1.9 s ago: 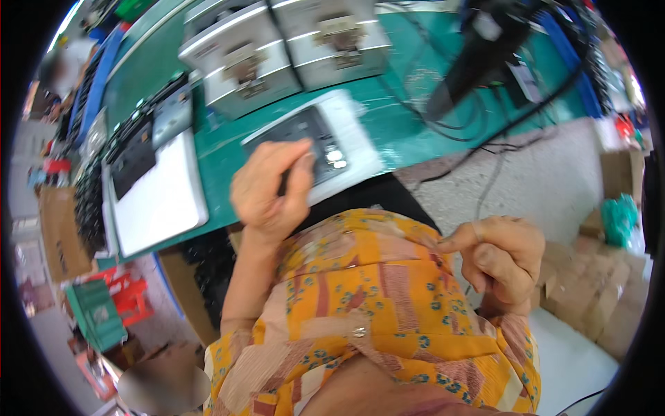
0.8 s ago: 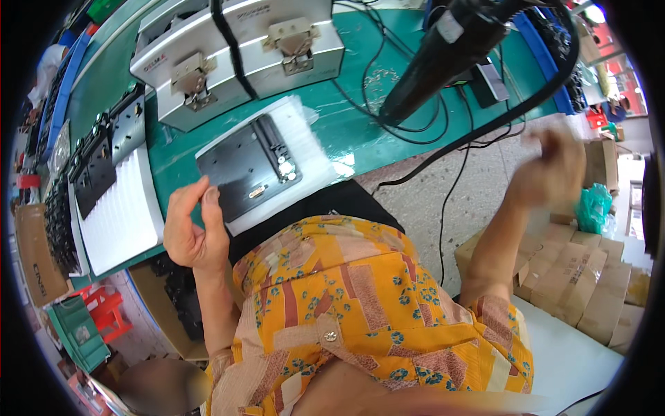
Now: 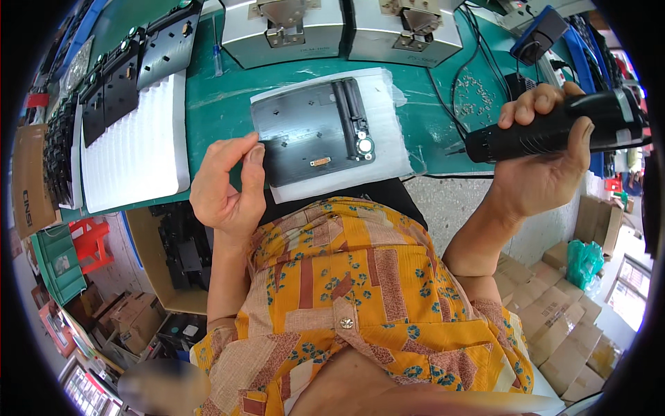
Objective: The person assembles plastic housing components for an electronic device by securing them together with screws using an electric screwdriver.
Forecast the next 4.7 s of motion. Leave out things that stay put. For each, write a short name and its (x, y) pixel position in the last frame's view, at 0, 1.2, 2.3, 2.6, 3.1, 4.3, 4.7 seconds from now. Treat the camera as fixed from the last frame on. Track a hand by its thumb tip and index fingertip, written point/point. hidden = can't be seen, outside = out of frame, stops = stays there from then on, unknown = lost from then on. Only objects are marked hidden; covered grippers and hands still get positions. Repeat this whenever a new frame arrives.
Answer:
black electric screwdriver: (551, 127) (505, 15) (512, 12) (525, 4) (552, 74) hidden hidden
left hand: (256, 147)/(251, 136) (267, 145)/(264, 135) (268, 146)/(264, 135) (270, 149)/(267, 137) (269, 150)/(266, 136) (251, 137)/(243, 125) (252, 133)/(243, 122)
right hand: (585, 120)/(563, 77) (578, 19)/outside outside outside (627, 168)/(590, 53) unknown

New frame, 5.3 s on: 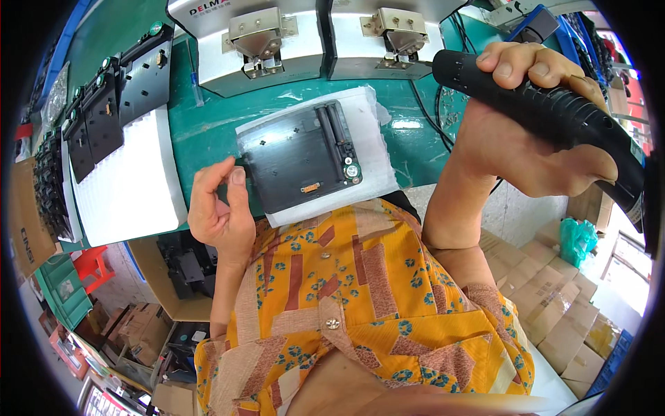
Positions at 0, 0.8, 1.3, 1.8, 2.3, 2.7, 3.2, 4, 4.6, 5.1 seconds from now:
black electric screwdriver: (545, 112) (535, 128) (537, 65) (524, 83) (520, 103) (479, 79) (500, 121) (505, 114) (473, 63) (532, 126)
left hand: (236, 172)/(230, 162) (237, 176)/(230, 168) (241, 173)/(235, 164) (244, 179)/(237, 169) (253, 186)/(247, 173) (252, 204)/(246, 190) (251, 197)/(247, 181) (247, 180)/(243, 167) (246, 174)/(242, 161) (228, 159)/(226, 149)
right hand: (600, 210)/(589, 104) (483, 182)/(499, 44) (508, 89)/(499, 13) (473, 161)/(505, 46) (542, 235)/(556, 98) (525, 152)/(523, 59) (514, 249)/(535, 103) (554, 278)/(546, 79) (524, 201)/(487, 39) (560, 117)/(541, 97)

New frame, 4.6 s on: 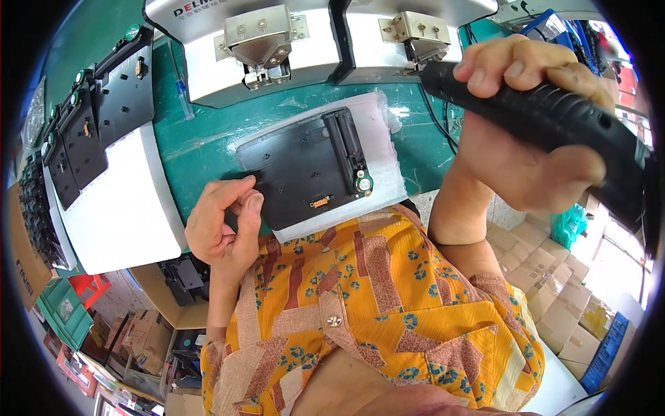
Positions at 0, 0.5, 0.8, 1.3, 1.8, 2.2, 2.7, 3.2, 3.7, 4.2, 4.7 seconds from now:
black electric screwdriver: (545, 116) (552, 145) (549, 136) (535, 130) (494, 151) (450, 139) (442, 146) (422, 157) (414, 176) (391, 166) (362, 153)
black plastic housing plate: (304, 168) (304, 168) (304, 168) (304, 168) (304, 168) (304, 168) (304, 168) (304, 168) (304, 168) (304, 168) (273, 142)
left hand: (253, 193)/(249, 180) (231, 175)/(227, 164) (208, 172)/(205, 159) (193, 173)/(188, 161) (317, 172)/(322, 150) (324, 155)/(322, 125) (311, 161)/(310, 146) (306, 157)/(302, 149) (304, 160)/(304, 155) (265, 170)/(262, 161) (282, 172)/(281, 163)
right hand: (562, 253)/(572, 105) (580, 140)/(563, 117) (569, 137)/(552, 109) (545, 127)/(534, 100) (585, 220)/(564, 136) (568, 223)/(538, 130) (576, 244)/(537, 138) (541, 285)/(510, 157) (528, 301)/(484, 171) (503, 305)/(445, 171) (494, 284)/(395, 155)

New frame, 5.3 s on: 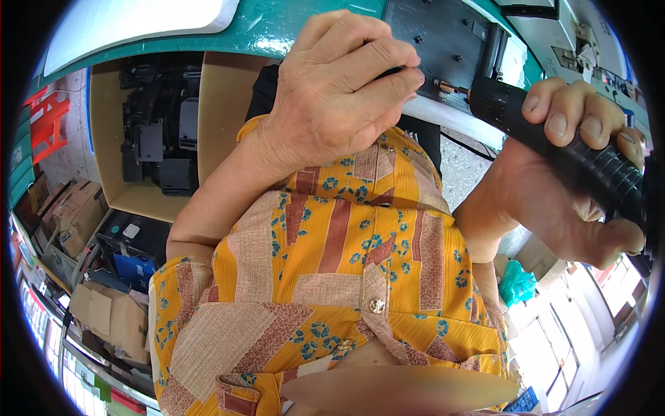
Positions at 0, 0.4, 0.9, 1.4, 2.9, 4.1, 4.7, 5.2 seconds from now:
black electric screwdriver: (561, 144) (564, 156) (575, 188) (590, 156) (571, 114) hidden (585, 107) (588, 114)
black plastic housing plate: (442, 50) (443, 52) (444, 38) (450, 25) (152, 126) (154, 71) (141, 91) (151, 83)
left hand: (396, 90)/(411, 78) (400, 94)/(415, 80) (401, 79)/(414, 70) (409, 73)/(452, 9) (144, 130)/(148, 126) (143, 61)/(145, 57) (131, 101)/(133, 100) (144, 94)/(145, 94)
right hand: (603, 309)/(633, 179) (606, 311)/(622, 167) (566, 304)/(611, 156) (609, 187)/(609, 131) (611, 122)/(590, 98) unknown

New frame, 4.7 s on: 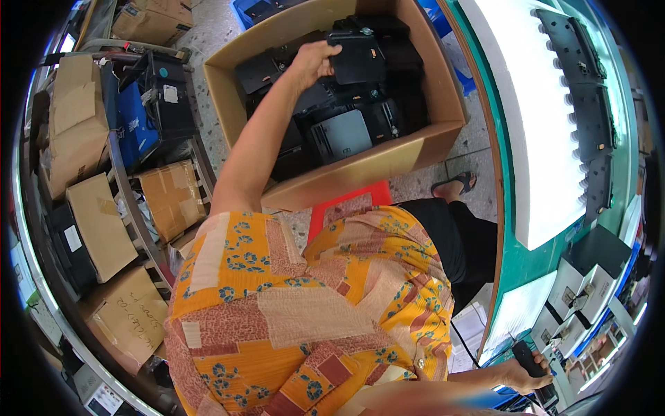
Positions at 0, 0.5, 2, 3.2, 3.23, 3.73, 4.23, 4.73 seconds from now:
black electric screwdriver: (532, 368) (531, 371) (531, 373) (523, 373) (520, 375) (522, 382) (520, 387) (521, 389)
black plastic housing plate: (355, 58) (365, 65) (370, 73) (399, 76) (402, 75) hidden hidden hidden
black plastic housing plate: (598, 187) (598, 187) (598, 187) (598, 187) (598, 187) (598, 187) (598, 187) (592, 173)
left hand: (340, 48)/(339, 50) (349, 61)/(349, 61) (350, 78)/(348, 74) (404, 60)/(399, 56) (403, 56)/(397, 52) (559, 168)/(551, 164) (581, 181)/(576, 186) (580, 162)/(573, 161)
right hand: (553, 374)/(546, 366) (551, 375)/(545, 369) (549, 376)/(543, 368) (535, 382)/(533, 370) (533, 383)/(532, 372) (527, 385)/(534, 372) (518, 391)/(531, 375) (518, 391)/(531, 375)

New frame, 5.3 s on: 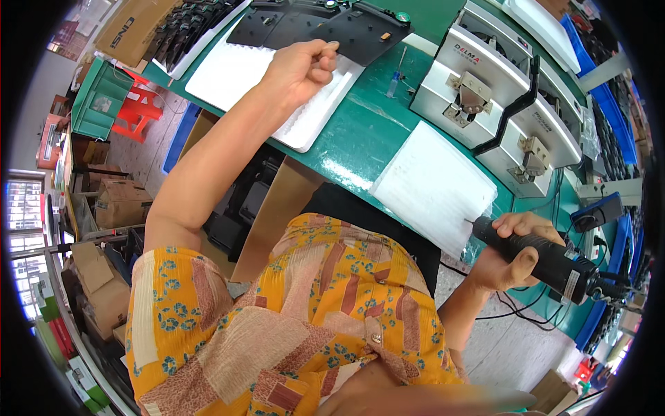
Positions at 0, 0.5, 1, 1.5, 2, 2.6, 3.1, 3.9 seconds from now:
black electric screwdriver: (536, 257) (538, 252) (540, 252) (531, 252) (527, 252) (524, 251) (524, 251) (529, 242)
black plastic housing plate: (369, 33) (386, 164) (418, 179) (411, 170) (418, 162) stops
small round green circuit board: (402, 18) (438, 184) (447, 221) (433, 209) (435, 214) (432, 207) (438, 211) (449, 220)
left hand: (334, 43)/(324, 47) (331, 151)/(311, 157) (386, 153)/(366, 150) (377, 146)/(360, 144) (431, 220)/(432, 204) (424, 200)/(432, 195) (420, 207)/(425, 197) (432, 209)/(448, 211)
right hand: (526, 254)/(545, 229) (528, 262)/(547, 224) (530, 259)/(546, 223) (530, 262)/(550, 222) (532, 296)/(542, 233) (532, 301)/(544, 232) (533, 300)/(543, 232) (530, 254)/(545, 206)

